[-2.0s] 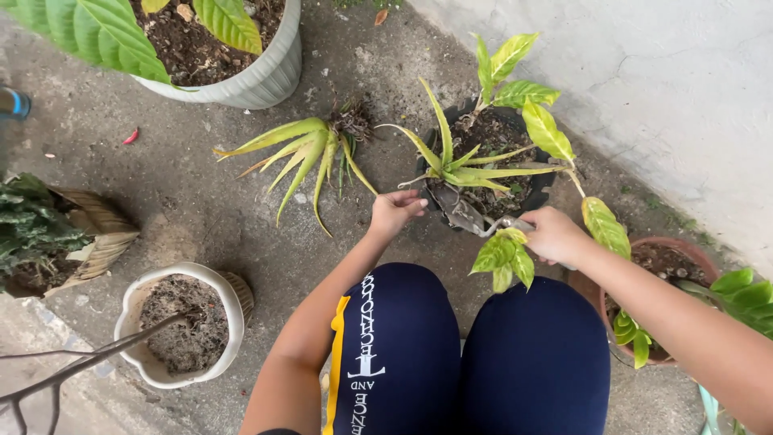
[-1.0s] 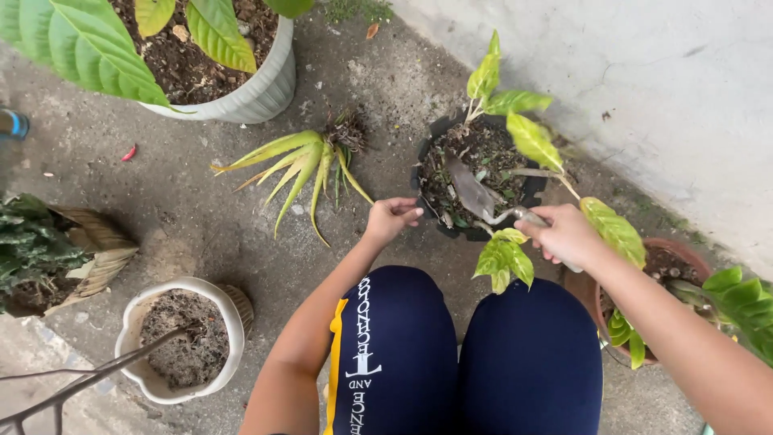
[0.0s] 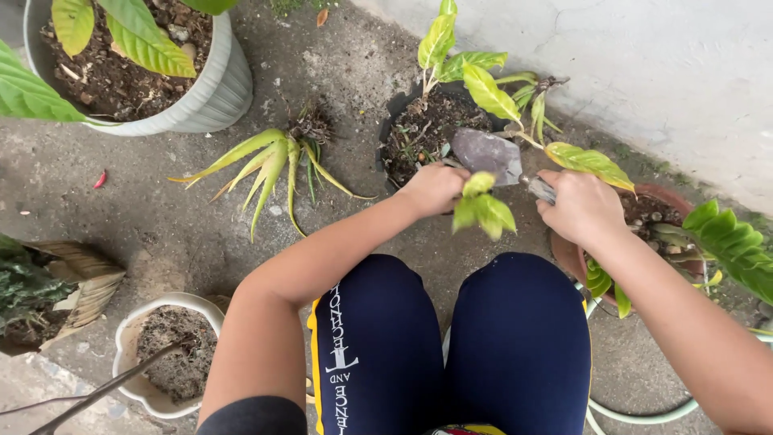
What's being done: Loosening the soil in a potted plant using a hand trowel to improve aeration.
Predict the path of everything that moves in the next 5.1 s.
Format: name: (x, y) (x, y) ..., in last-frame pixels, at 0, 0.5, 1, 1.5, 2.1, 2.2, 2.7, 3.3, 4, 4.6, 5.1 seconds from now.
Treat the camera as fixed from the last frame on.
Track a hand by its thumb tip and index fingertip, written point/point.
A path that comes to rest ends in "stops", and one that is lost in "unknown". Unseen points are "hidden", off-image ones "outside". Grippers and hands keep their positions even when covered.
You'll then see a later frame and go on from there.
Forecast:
metal hand trowel: (498, 162) (499, 175) (478, 164) (467, 174) (450, 168) (446, 169) (454, 173) (443, 178) (464, 186) (453, 177) (453, 179)
left hand: (462, 202)/(457, 196) (440, 173)/(434, 175) (389, 174)/(405, 176) (402, 178)/(400, 175) (406, 187)/(397, 186) (402, 178)/(390, 177) (404, 179)/(394, 177) (414, 182)/(402, 183) (411, 175)/(400, 179) (407, 180)/(397, 177) (399, 156)/(389, 150)
right hand: (543, 207)/(542, 178) (545, 217)/(544, 189) (546, 190)/(523, 173) (526, 180)/(520, 185) (496, 190)/(493, 195) (488, 195)/(489, 202) (495, 183)/(498, 192) (478, 182)/(479, 185) (492, 184)/(488, 174) (485, 185)/(491, 189) (485, 179)/(486, 179)

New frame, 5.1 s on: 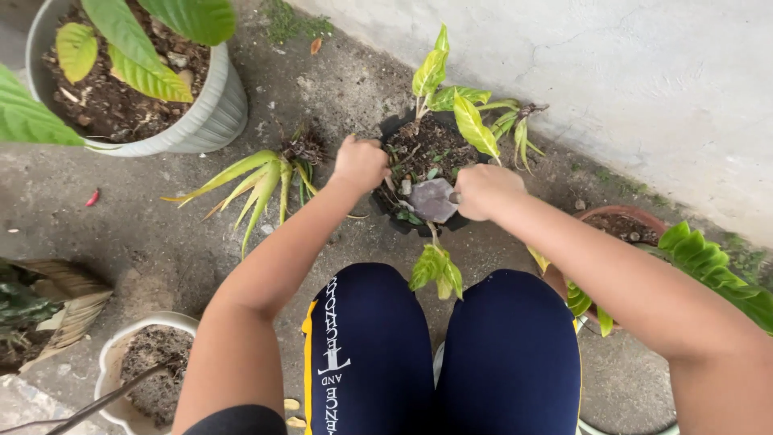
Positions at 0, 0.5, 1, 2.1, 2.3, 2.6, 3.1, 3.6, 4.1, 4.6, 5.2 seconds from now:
metal hand trowel: (437, 199) (423, 190) (416, 188) (423, 211) (424, 212) (449, 191) (434, 179) (450, 170) (445, 179) (476, 172) (481, 183)
short brown stick: (389, 184) (383, 179) (378, 174) (349, 128) (312, 166) (324, 237) stops
left hand: (387, 177)/(378, 171) (392, 186)/(388, 190) (382, 165)/(369, 169) (363, 117)/(342, 139) (322, 160)/(309, 180) (334, 192)/(327, 180) (366, 177)/(362, 153) (365, 177)/(361, 153) (369, 178)/(364, 153) (370, 178)/(367, 144) (428, 173)/(424, 171)
right hand: (467, 200)/(469, 199) (454, 208)/(454, 211) (448, 195)/(446, 201) (449, 218)/(460, 213) (444, 221)/(458, 211) (477, 216)/(482, 206) (478, 211)/(474, 194) (498, 205)/(487, 192) (473, 206)/(472, 189) (511, 202)/(510, 180) (508, 220)/(508, 208)

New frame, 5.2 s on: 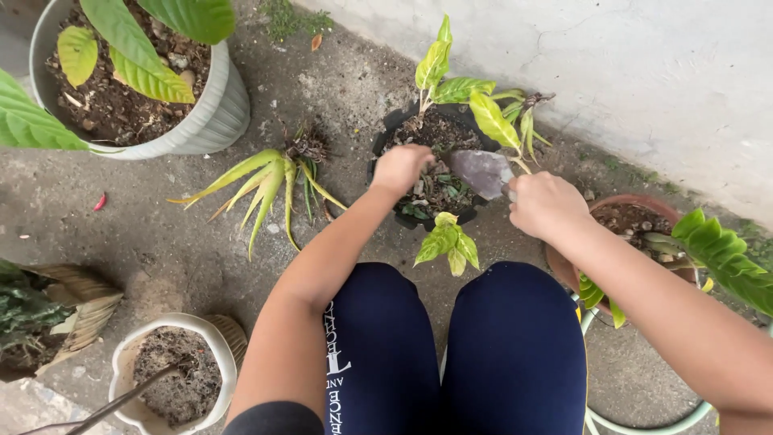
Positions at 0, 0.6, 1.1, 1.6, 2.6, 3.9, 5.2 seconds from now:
metal hand trowel: (487, 173) (466, 182) (455, 183) (447, 175) (452, 189) (425, 201) (437, 158)
left hand: (432, 166)/(429, 163) (410, 178)/(411, 181) (388, 146)/(385, 155) (387, 194)/(367, 183) (377, 191)/(364, 174) (377, 191)/(358, 166) (377, 187)/(364, 171)
right hand: (515, 210)/(515, 198) (488, 214)/(493, 212) (474, 198)/(479, 208) (479, 209)/(484, 202) (482, 223)/(481, 203) (457, 220)/(457, 202) (470, 201)/(462, 185)

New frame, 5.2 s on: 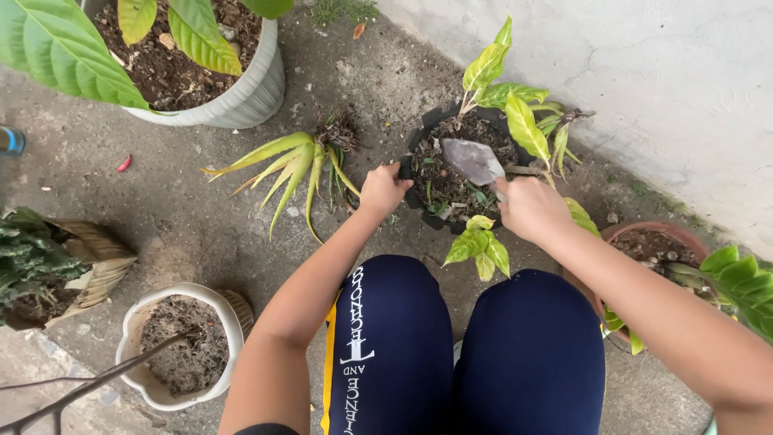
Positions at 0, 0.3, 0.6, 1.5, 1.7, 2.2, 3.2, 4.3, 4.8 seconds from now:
metal hand trowel: (477, 163) (484, 156) (470, 161) (465, 175) (461, 186) (452, 180) (503, 201) (493, 189) (489, 214)
left hand: (408, 184)/(396, 166) (408, 184)/(396, 166) (408, 184)/(394, 165) (415, 172)/(416, 150) (413, 177)/(410, 163) (350, 163)/(355, 166) (421, 205)/(425, 205) (377, 175)/(380, 178) (441, 213)/(439, 210)
right hand: (506, 210)/(499, 193) (508, 202)/(506, 183) (489, 201)/(492, 188) (485, 216)/(486, 197) (489, 223)/(488, 201) (499, 225)/(489, 200) (540, 233)/(532, 209) (546, 216)/(540, 198) (556, 219)/(542, 233)

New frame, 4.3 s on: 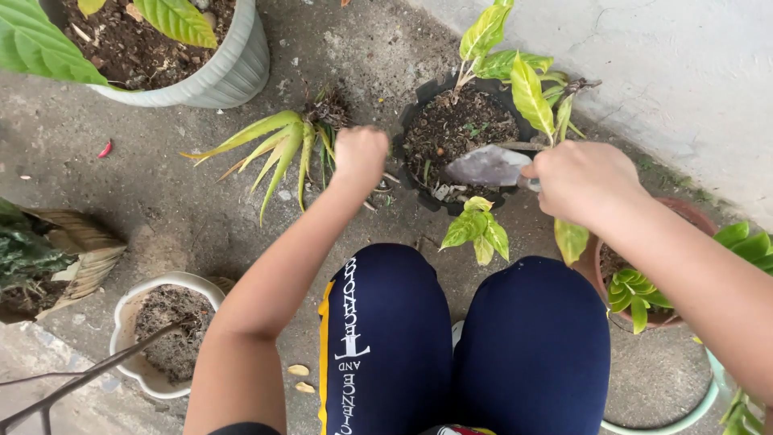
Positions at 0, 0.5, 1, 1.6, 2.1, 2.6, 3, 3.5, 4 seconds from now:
metal hand trowel: (494, 168) (489, 195) (506, 176) (463, 185) (464, 190) (486, 166) (482, 151) (528, 167) (529, 193)
left hand: (370, 154)/(373, 157) (438, 193)/(437, 190) (435, 186)/(438, 182) (405, 166)/(392, 132) (400, 161)/(390, 156) (397, 166)/(392, 160) (402, 155)/(392, 154) (404, 162)/(395, 157) (404, 162)/(398, 159)
right hand: (551, 196)/(545, 177) (562, 199)/(547, 215) (567, 203)/(569, 204) (503, 202)/(502, 207) (503, 199)/(504, 183) (520, 199)/(519, 182) (505, 191)/(514, 182) (560, 208)/(561, 205) (561, 213)/(568, 202)

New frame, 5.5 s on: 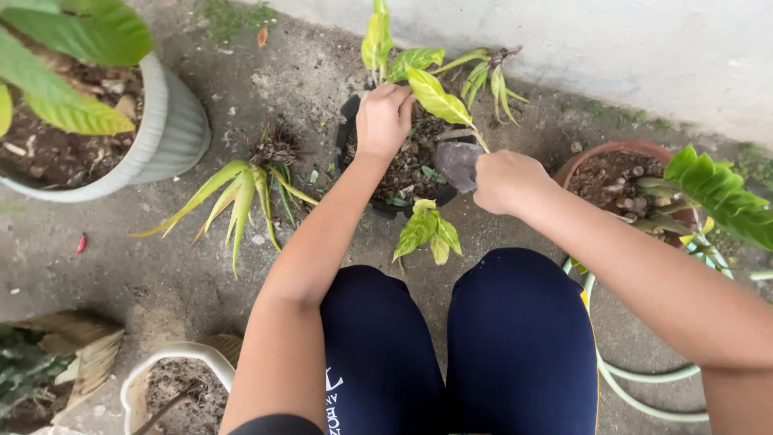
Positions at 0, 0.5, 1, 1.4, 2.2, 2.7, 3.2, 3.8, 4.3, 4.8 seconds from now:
metal hand trowel: (460, 164) (448, 141) (452, 158) (443, 149) (479, 163) (481, 169) (457, 163) (365, 126) hidden hidden
left hand: (410, 95)/(409, 104) (313, 191)/(315, 177) (348, 178)/(330, 161) (345, 175)/(331, 156) (424, 176)/(430, 177) (431, 171)/(425, 172) (318, 192)/(320, 192) (277, 213)/(277, 217) unknown
right hand: (483, 192)/(491, 188) (461, 178)/(469, 181) (498, 185)/(503, 183) (478, 156)/(481, 160) (506, 155)/(520, 154) (514, 162)/(516, 153) (510, 177)/(497, 160) (469, 164)/(426, 133) unknown

